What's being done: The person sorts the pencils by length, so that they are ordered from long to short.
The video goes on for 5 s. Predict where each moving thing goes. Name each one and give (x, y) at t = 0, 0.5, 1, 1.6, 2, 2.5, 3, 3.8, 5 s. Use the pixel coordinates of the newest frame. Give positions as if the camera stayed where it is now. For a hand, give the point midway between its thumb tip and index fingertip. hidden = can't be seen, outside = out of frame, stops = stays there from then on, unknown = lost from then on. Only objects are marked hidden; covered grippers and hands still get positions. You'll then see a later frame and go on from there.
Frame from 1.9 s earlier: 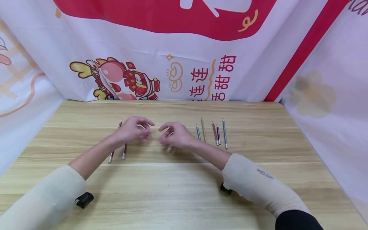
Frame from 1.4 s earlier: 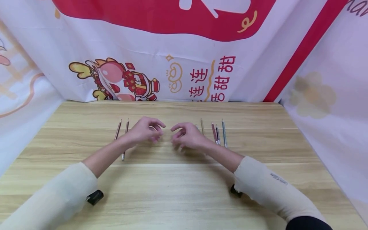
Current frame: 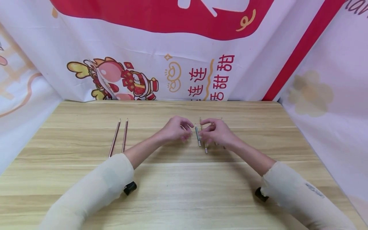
yellow pencil: (204, 135) (204, 135) (205, 136) (207, 137) (206, 137) (206, 136) (206, 133) (198, 132) (175, 132)
left hand: (189, 131) (198, 131) (203, 133) (205, 133) (205, 134) (208, 134) (207, 131) (199, 128) (178, 127)
right hand: (198, 128) (205, 127) (208, 127) (210, 126) (212, 126) (213, 127) (213, 127) (217, 127) (220, 127)

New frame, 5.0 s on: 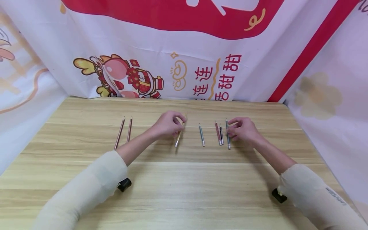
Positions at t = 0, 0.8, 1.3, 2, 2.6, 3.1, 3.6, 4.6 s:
yellow pencil: (181, 131) (168, 131) (161, 130) (155, 129) (150, 130) (146, 132) (145, 133) (143, 134)
longer teal pencil: (228, 134) (228, 134) (227, 133) (229, 132) (229, 129) (224, 128) (220, 128) (207, 128)
left hand: (182, 126) (169, 126) (161, 126) (155, 124) (150, 127) (146, 127) (145, 129) (143, 130)
right hand: (224, 127) (223, 130) (224, 130) (225, 127) (224, 124) (219, 124) (215, 125) (203, 125)

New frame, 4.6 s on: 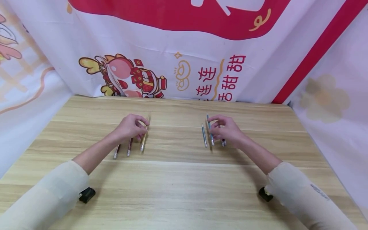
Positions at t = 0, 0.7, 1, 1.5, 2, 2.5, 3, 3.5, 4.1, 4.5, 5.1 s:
longer teal pencil: (210, 129) (202, 129) (200, 129) (196, 130) (192, 129) (187, 130) (182, 130) (178, 131) (174, 131) (169, 131) (166, 132)
right hand: (206, 126) (198, 126) (195, 126) (192, 126) (189, 126) (184, 127) (179, 128) (175, 128) (170, 128) (166, 129) (162, 129)

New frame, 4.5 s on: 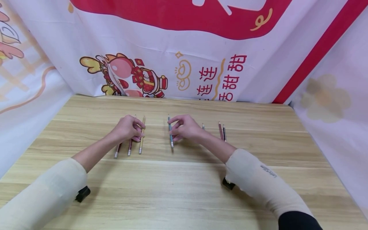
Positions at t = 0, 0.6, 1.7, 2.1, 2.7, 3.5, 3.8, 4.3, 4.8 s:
longer teal pencil: (170, 131) (167, 131) (159, 133) (156, 133) (154, 132) (153, 133) stops
right hand: (167, 128) (162, 128) (155, 131) (152, 132) (150, 130) (148, 131) stops

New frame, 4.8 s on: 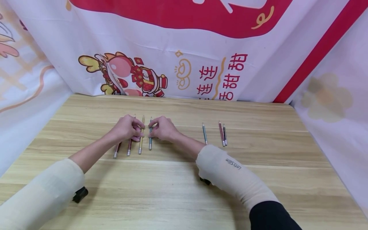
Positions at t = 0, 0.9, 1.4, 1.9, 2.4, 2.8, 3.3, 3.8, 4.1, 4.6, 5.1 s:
left hand: (142, 131) (142, 130) (151, 130) (159, 131) (169, 131) (179, 131) (193, 130) (208, 128) (214, 127) stops
right hand: (146, 131) (151, 130) (162, 128) (172, 128) (182, 129) (192, 129) (205, 127) (218, 126) (223, 125) stops

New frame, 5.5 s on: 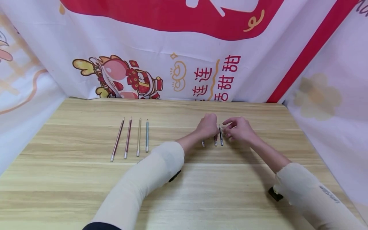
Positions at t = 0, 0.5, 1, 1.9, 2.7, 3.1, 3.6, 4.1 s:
short red pencil: (216, 134) (213, 133) (212, 132) (207, 128) (196, 124) (188, 124) (180, 128) (173, 130)
left hand: (212, 130) (211, 129) (214, 129) (206, 125) (196, 121) (187, 121) (180, 124) (173, 126)
right hand: (221, 128) (218, 126) (217, 126) (212, 126) (200, 131) stops

